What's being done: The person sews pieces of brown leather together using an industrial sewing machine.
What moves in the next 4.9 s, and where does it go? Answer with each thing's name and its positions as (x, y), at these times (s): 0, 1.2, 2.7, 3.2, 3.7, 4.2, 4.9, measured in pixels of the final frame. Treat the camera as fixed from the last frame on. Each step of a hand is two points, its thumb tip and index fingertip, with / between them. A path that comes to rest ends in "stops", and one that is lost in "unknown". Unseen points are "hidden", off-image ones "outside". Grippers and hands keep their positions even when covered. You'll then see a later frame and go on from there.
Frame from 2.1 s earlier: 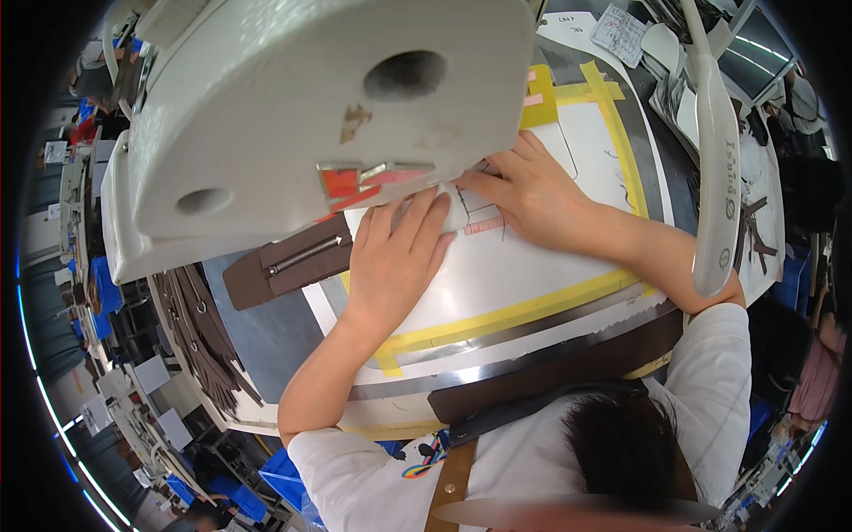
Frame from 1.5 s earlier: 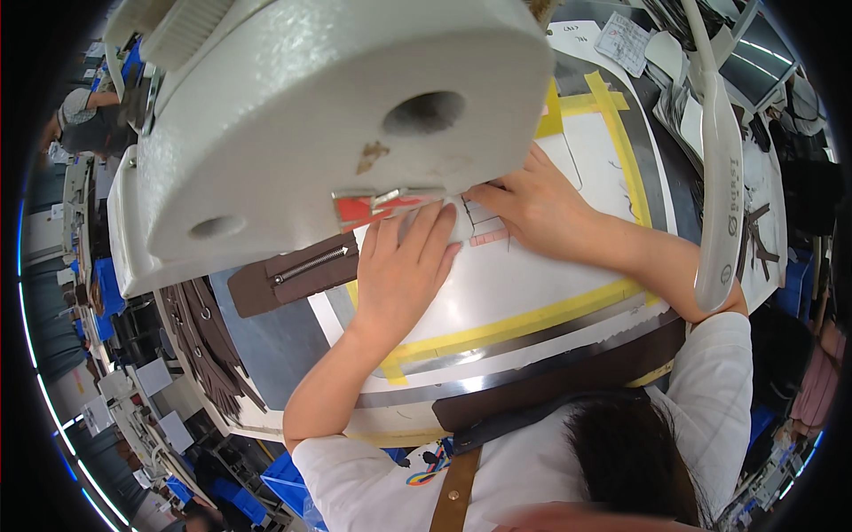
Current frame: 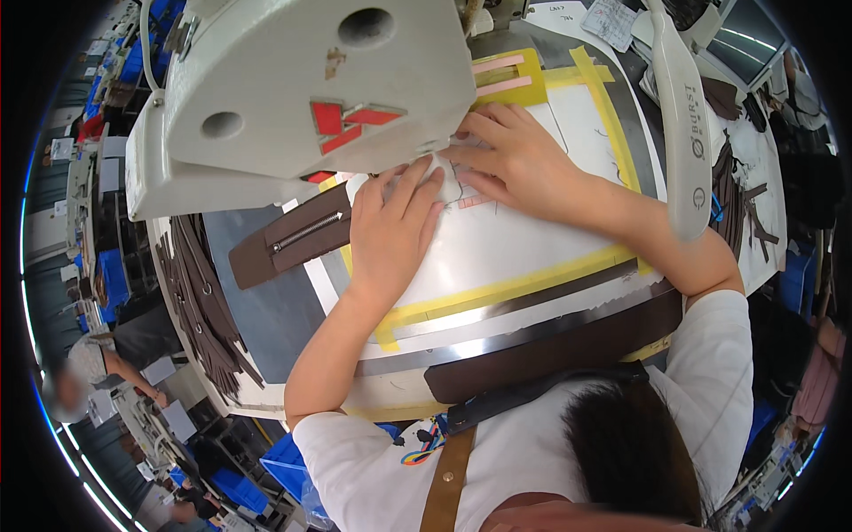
left hand: (433, 207)/(440, 173) (430, 205)/(434, 171) (428, 212)/(443, 177) (372, 226)/(376, 207) (370, 222)/(381, 202) (380, 227)/(389, 197) (376, 227)/(386, 196)

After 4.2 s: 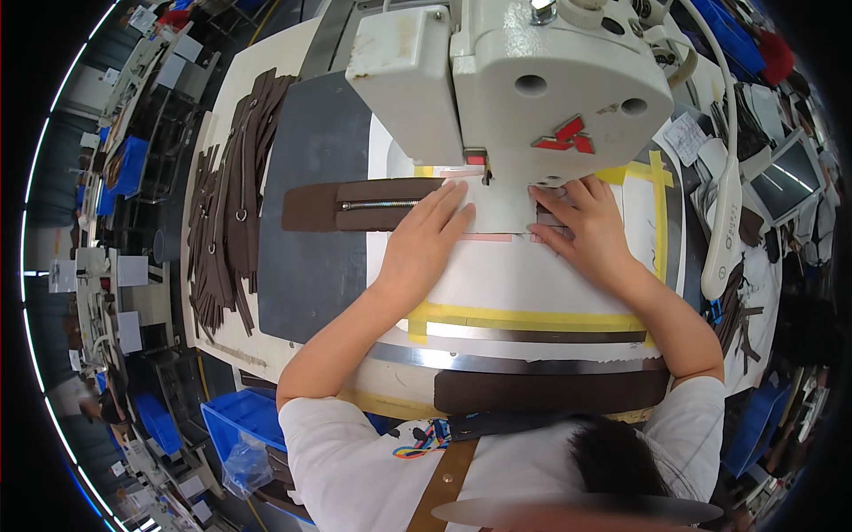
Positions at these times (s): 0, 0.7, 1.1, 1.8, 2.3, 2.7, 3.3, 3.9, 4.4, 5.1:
left hand: (446, 231)/(467, 208) (441, 229)/(465, 207) (445, 227)/(466, 209) (448, 223)/(470, 206) (490, 230)/(515, 222) (495, 233)/(516, 220) (495, 231)/(511, 217) (494, 226)/(508, 215) (502, 225)/(516, 208) (499, 224)/(515, 206)

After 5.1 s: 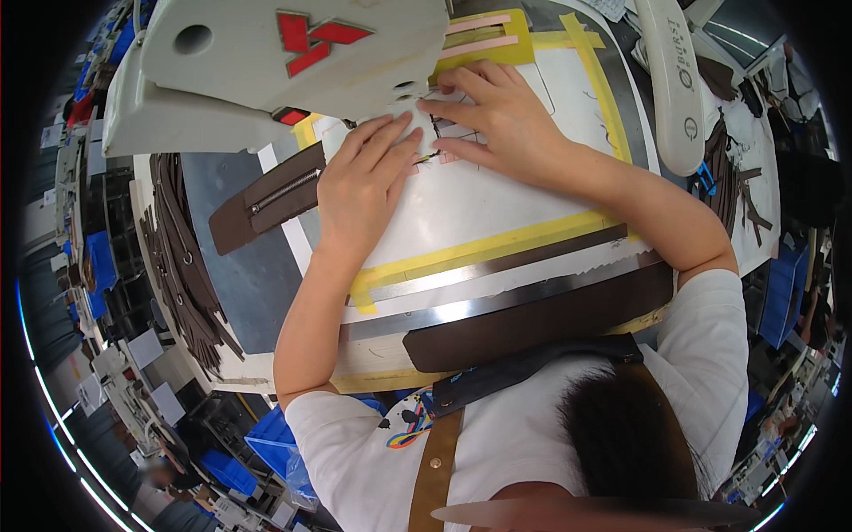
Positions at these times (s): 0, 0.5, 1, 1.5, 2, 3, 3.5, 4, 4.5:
brown leather patch with white backing: (381, 140) (382, 140) (383, 140) (382, 139) (383, 140) (383, 152) (385, 150) (386, 156) (388, 174)
left hand: (409, 160)/(417, 134) (409, 160)/(419, 134) (408, 160)/(419, 134) (410, 159)/(420, 133) (411, 160)/(421, 134) (409, 163)/(419, 142) (341, 166)/(302, 141) (357, 163)/(330, 146) (415, 198)/(404, 183)

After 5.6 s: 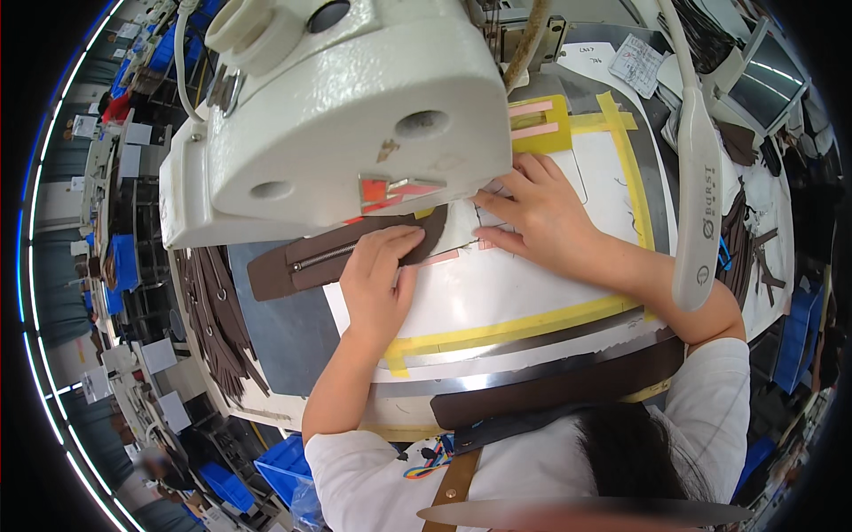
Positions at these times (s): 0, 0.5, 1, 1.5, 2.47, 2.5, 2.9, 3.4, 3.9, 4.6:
brown leather patch with white backing: (438, 231) (445, 258) (438, 263) (420, 252) (433, 231) (432, 231) (432, 232) (433, 233) (432, 228) (431, 221)
left hand: (409, 257)/(413, 234) (452, 276)/(466, 262) (419, 275)/(425, 258) (386, 241)/(377, 229) (393, 235)/(395, 222) (393, 236)/(395, 222) (390, 236)/(391, 225) (392, 236)/(393, 223) (391, 237)/(393, 222) (391, 226)/(394, 206)

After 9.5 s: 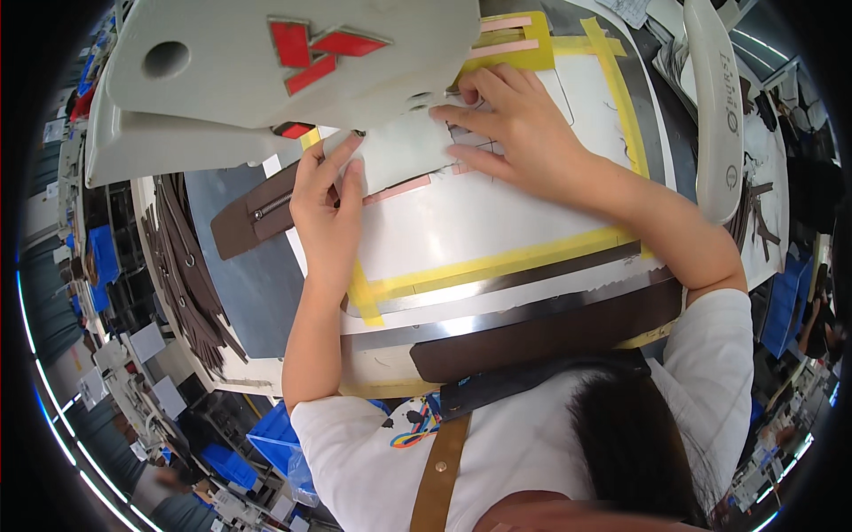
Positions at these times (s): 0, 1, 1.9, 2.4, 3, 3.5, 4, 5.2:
left hand: (357, 165)/(357, 138) (351, 160)/(353, 133) (352, 158)/(354, 131) (345, 166)/(341, 132) (354, 173)/(356, 141) (360, 180)/(357, 144) (353, 186)/(347, 151) (412, 169)/(440, 142)

